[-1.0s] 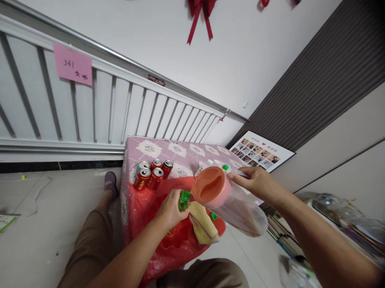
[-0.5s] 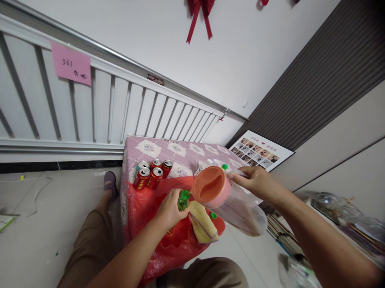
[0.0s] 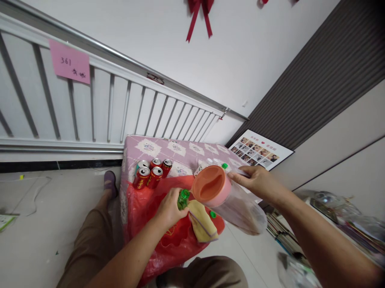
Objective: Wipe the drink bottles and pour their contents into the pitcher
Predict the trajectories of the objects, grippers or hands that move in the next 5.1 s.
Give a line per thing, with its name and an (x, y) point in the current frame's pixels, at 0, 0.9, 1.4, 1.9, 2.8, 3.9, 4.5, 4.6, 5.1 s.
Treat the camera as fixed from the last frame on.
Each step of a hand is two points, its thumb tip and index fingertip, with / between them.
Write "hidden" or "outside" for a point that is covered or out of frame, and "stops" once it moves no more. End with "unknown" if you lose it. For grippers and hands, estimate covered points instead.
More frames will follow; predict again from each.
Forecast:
clear pitcher with orange lid: (229, 200) (218, 193) (200, 174) (194, 174) stops
green bottle cap: (213, 214) (213, 214) (213, 214) (213, 214) (214, 214) (199, 203) (192, 192) (188, 194) (189, 193)
right hand: (226, 173)/(242, 183) (236, 169)/(244, 184) (222, 170)/(218, 180) (211, 175)/(203, 181) (214, 210)/(214, 205) (204, 202)/(199, 200) (193, 194)/(191, 191) (189, 195)/(187, 191) (189, 195)/(185, 187)

